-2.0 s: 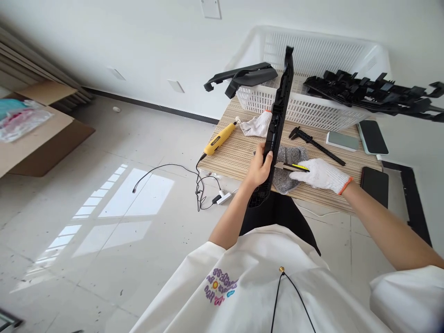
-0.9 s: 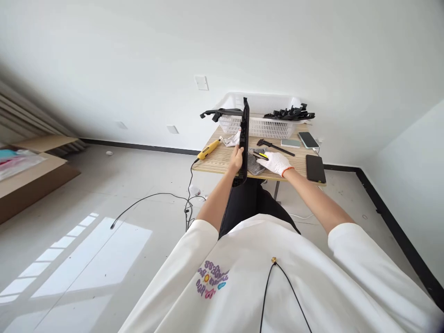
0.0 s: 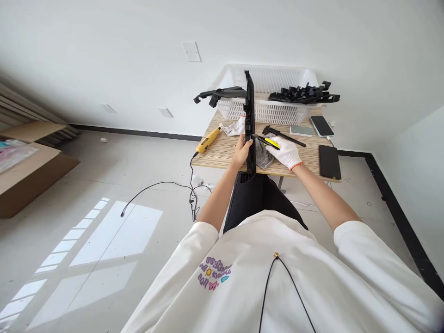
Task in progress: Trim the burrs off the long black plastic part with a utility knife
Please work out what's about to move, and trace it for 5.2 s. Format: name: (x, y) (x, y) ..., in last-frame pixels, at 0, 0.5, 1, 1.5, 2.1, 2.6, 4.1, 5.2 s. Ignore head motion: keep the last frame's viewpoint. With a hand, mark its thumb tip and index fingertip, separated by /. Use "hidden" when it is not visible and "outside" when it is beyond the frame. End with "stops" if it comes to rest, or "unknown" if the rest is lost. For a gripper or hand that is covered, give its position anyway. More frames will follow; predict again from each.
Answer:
long black plastic part: (250, 126) (248, 125) (245, 109) (246, 129) (242, 148) (241, 147) (242, 149) (246, 150)
yellow utility knife: (269, 142) (267, 138) (274, 136) (277, 137) (266, 149) (265, 150) (264, 148) (277, 150)
left hand: (252, 139)/(251, 140) (254, 138)/(253, 134) (249, 102)/(250, 115) (252, 131)/(251, 122) (245, 138)/(245, 137) (244, 142)/(247, 138) (233, 135)/(244, 137) (250, 141)/(247, 140)
right hand: (267, 147)/(268, 139) (265, 141)/(266, 138) (271, 138)/(271, 135) (272, 138)/(271, 135) (262, 152)/(264, 147) (260, 153)/(261, 150) (259, 151)/(263, 147) (319, 158)/(333, 161)

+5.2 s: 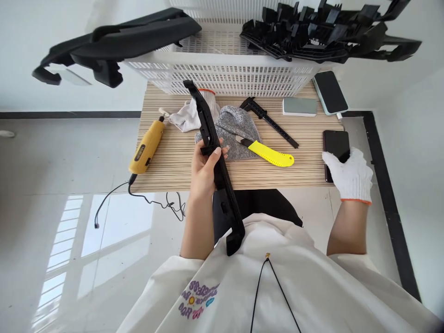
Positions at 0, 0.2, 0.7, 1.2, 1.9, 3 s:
long black plastic part: (217, 165) (218, 164) (218, 167) (219, 167) (213, 160) (228, 165)
yellow utility knife: (266, 153) (266, 153) (266, 153) (266, 153) (274, 146) (261, 166)
left hand: (221, 148)/(215, 143) (220, 150)/(214, 143) (220, 151)/(213, 144) (220, 152)/(214, 144) (209, 141)/(211, 145) (215, 134)/(216, 130)
right hand: (326, 155)/(343, 155) (323, 154)/(341, 154) (324, 153)/(345, 154) (323, 153)/(353, 147) (273, 156)/(273, 137) (260, 171)/(259, 162)

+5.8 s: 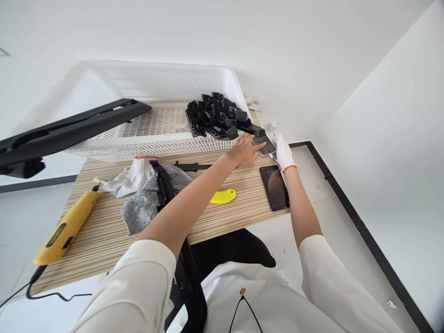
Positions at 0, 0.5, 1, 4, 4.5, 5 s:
left hand: (258, 152)/(265, 143) (257, 150)/(256, 138) (256, 149)/(253, 136) (261, 149)/(257, 136) (261, 148)/(256, 135) (263, 147)/(257, 132)

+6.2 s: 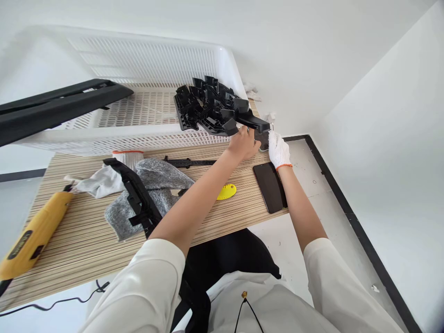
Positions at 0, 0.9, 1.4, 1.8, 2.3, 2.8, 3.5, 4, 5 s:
left hand: (259, 140)/(252, 125) (262, 156)/(267, 143) stops
right hand: (273, 133)/(270, 133) (273, 141)/(281, 129) (275, 142)/(280, 129) (275, 144)/(279, 128) (273, 142)/(279, 128) (270, 144)/(278, 126) (274, 145)/(279, 130) (275, 146)/(279, 129) (271, 144)/(278, 129)

